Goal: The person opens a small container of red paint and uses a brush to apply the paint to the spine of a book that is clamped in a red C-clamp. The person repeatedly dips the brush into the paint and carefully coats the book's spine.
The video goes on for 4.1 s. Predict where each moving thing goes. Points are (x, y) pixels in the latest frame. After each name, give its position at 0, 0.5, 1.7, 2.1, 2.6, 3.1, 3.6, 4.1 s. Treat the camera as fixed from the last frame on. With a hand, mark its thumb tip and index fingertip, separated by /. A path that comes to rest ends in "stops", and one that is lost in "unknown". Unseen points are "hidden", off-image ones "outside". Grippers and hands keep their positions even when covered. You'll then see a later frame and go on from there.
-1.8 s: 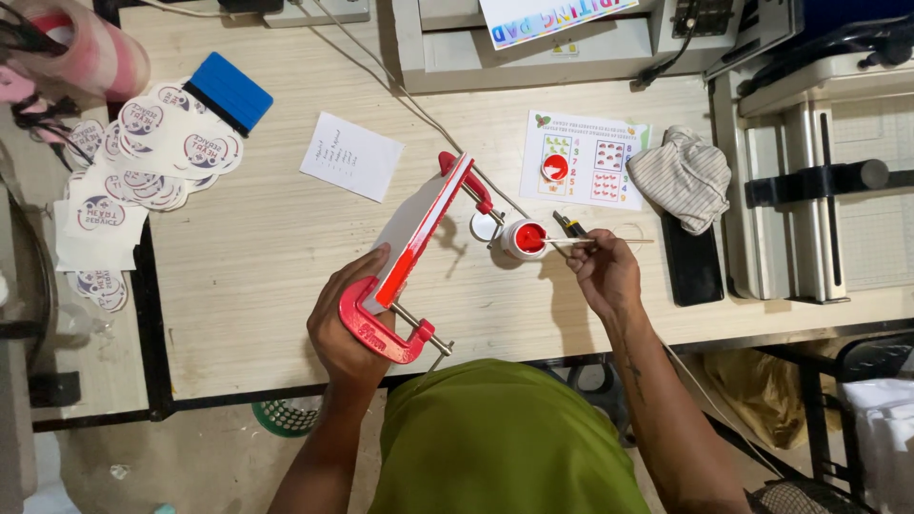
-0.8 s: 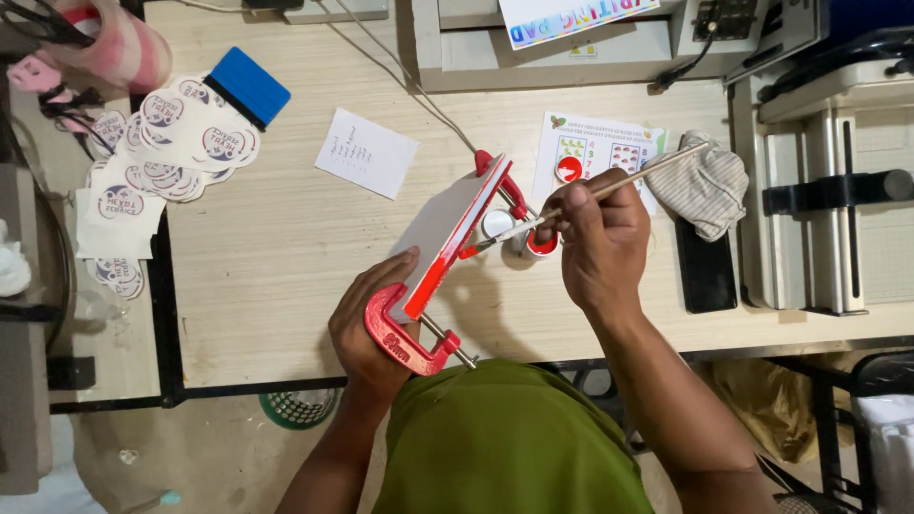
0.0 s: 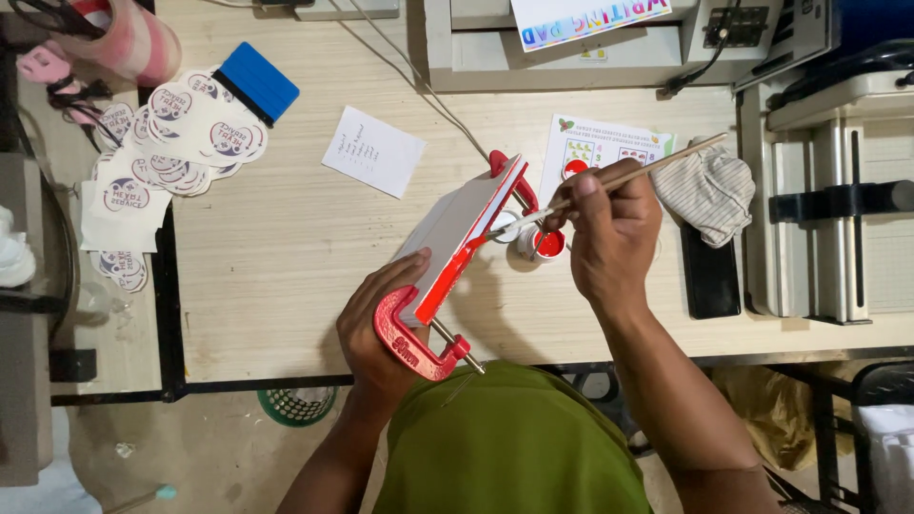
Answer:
long wooden paintbrush: (600, 190) (589, 199) (610, 197) (609, 208) (611, 194) (598, 213) (596, 186) (607, 183)
right hand: (586, 184)/(583, 191) (573, 192)/(573, 199) (592, 196)/(591, 199) (589, 205)/(584, 209) (590, 192)/(588, 202) (576, 209)/(572, 219) (575, 181)/(569, 189) (589, 176)/(584, 185)

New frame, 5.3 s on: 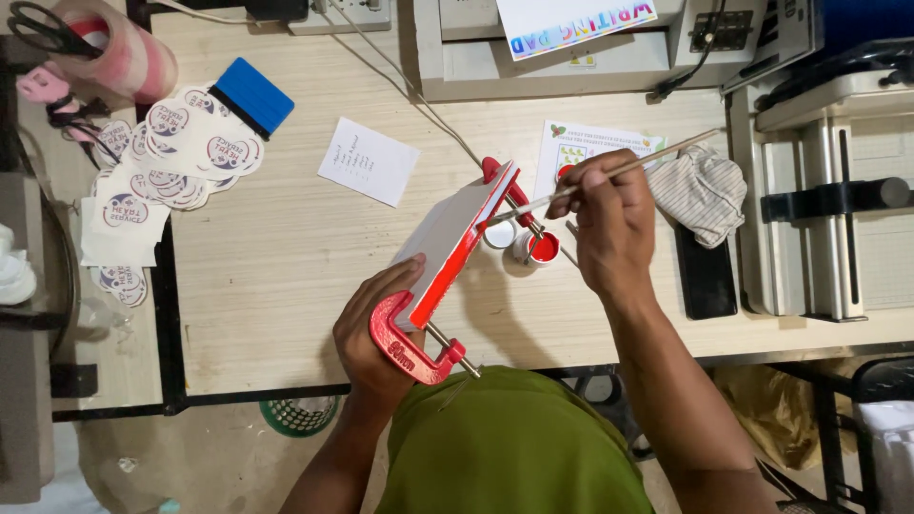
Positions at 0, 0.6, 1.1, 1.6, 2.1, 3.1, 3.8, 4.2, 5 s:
book clamped with red C-clamps: (451, 248) (451, 249) (448, 249) (429, 245) stops
long wooden paintbrush: (600, 177) (576, 197) (605, 178) (589, 233) (610, 229) (596, 236) (606, 242) (606, 237) (624, 226)
left hand: (419, 306)/(414, 269) (409, 312)/(414, 267) (412, 308)/(412, 268) (397, 296)/(393, 264) (395, 298)/(394, 263) (391, 303)/(391, 258) (395, 302)/(393, 259) (390, 305)/(391, 259) (397, 300)/(394, 261)
right hand: (589, 177)/(580, 182) (567, 197)/(560, 200) (591, 178)/(585, 183) (573, 231)/(583, 230) (597, 225)/(600, 228) (602, 223)/(597, 240) (617, 238)/(607, 235) (619, 226)/(613, 237) (642, 217)/(638, 223)

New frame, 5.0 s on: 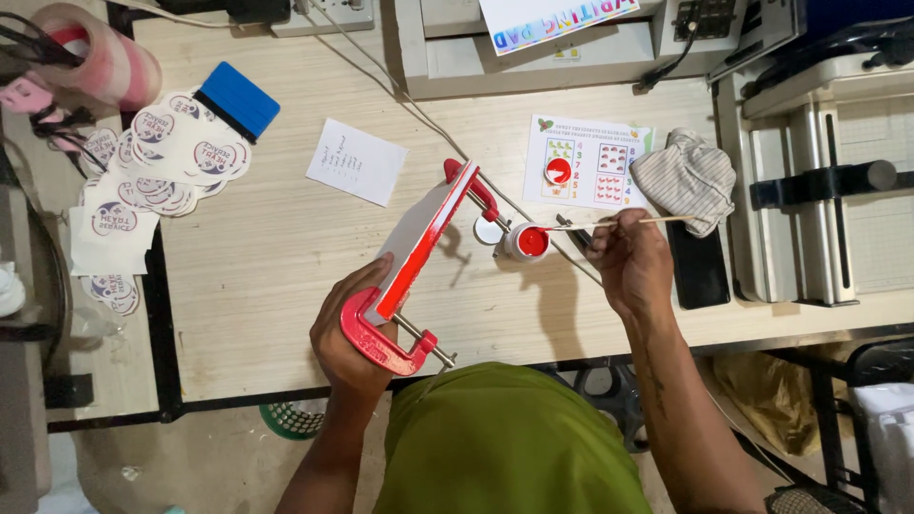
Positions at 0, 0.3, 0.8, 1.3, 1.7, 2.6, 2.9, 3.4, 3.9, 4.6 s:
long wooden paintbrush: (611, 224) (587, 205) (582, 185) (571, 192) (569, 187) (578, 189) (585, 177) (573, 173) (590, 164) (578, 171)
right hand: (629, 215)/(625, 221) (586, 195)/(590, 200) (564, 181)/(570, 184) (553, 186)/(561, 189) (551, 185)/(558, 187) (558, 183)/(566, 189) (568, 170)/(576, 176) (559, 159)/(565, 180) (575, 150)/(580, 170) (562, 158)/(567, 178)

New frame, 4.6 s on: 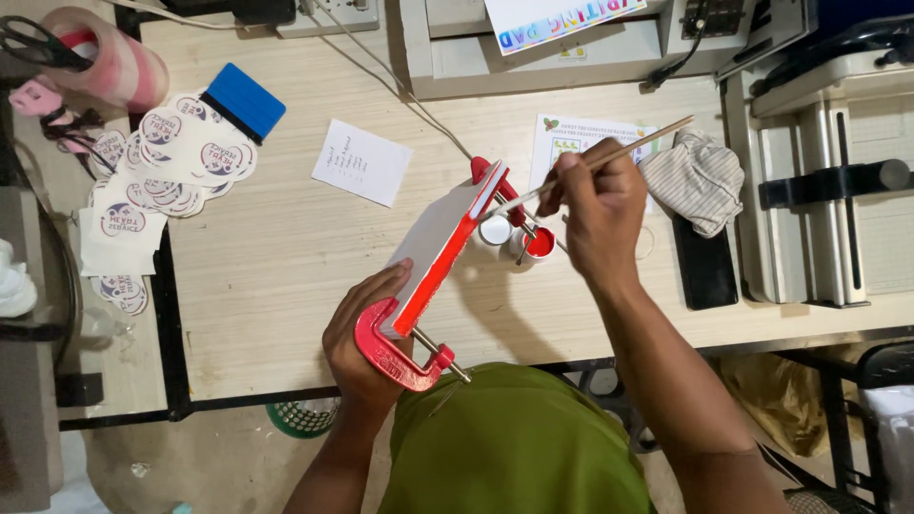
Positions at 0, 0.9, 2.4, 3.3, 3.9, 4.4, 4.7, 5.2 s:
long wooden paintbrush: (586, 168) (609, 183) (608, 169) (565, 224) (632, 181) (580, 238) (605, 228) (597, 236)
right hand: (568, 155)/(574, 176) (587, 171)/(595, 178) (591, 154)/(597, 168) (542, 212)/(549, 226) (610, 174)/(615, 183) (560, 238)/(575, 236) (595, 226)/(600, 228) (617, 229)/(609, 234)

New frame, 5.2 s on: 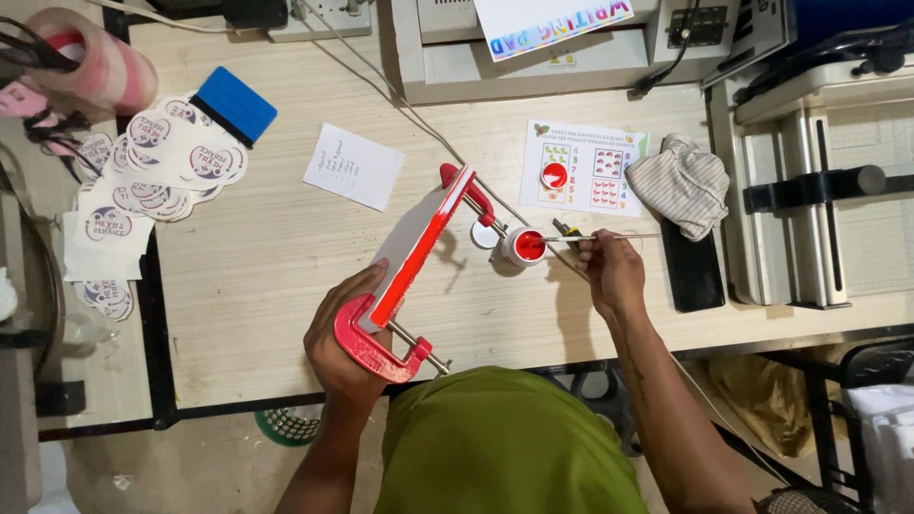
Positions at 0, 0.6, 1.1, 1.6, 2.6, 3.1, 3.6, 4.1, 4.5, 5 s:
long wooden paintbrush: (586, 238) (586, 238) (594, 242) (617, 234) (582, 178) (579, 175) (596, 160) (582, 172) (582, 168) (595, 156)
right hand: (606, 231)/(597, 237) (593, 229)/(589, 242) (600, 244)/(598, 236) (621, 221)/(620, 232) (566, 174)/(559, 181) (554, 172)/(551, 182) (567, 159)/(562, 171) (561, 166)/(557, 176) (558, 163)/(554, 174) (562, 159)/(559, 169)

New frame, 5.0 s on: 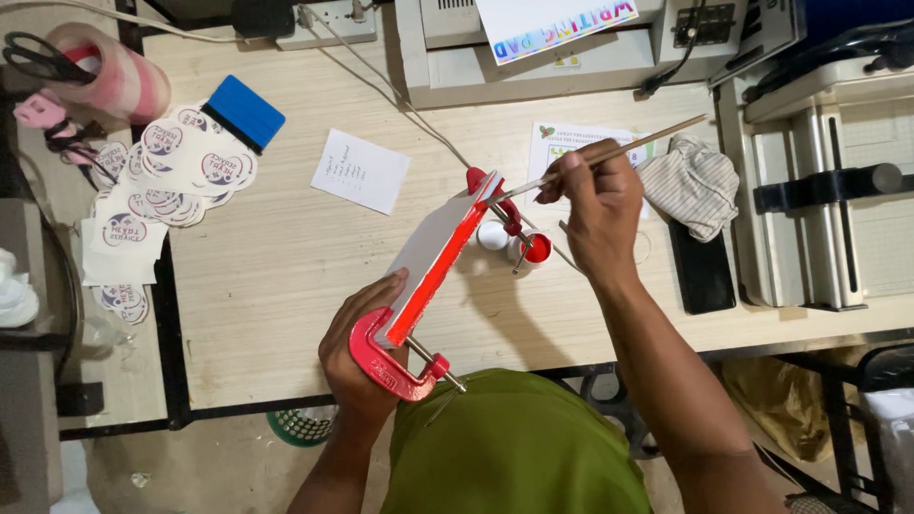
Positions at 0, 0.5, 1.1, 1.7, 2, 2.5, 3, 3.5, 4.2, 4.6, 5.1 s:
long wooden paintbrush: (600, 157) (601, 152) (590, 152) (600, 149) (599, 166) (603, 161) (605, 175) (582, 195) (593, 185) (571, 215) (555, 223)
right hand: (567, 160)/(564, 170) (574, 148)/(572, 168) (563, 146)/(562, 170) (574, 142)/(574, 165) (568, 166)/(563, 177) (569, 161)/(566, 174) (581, 172)/(576, 182) (567, 190)/(560, 198) (574, 185)/(564, 190) (564, 211)/(551, 223) (537, 227)/(529, 235)

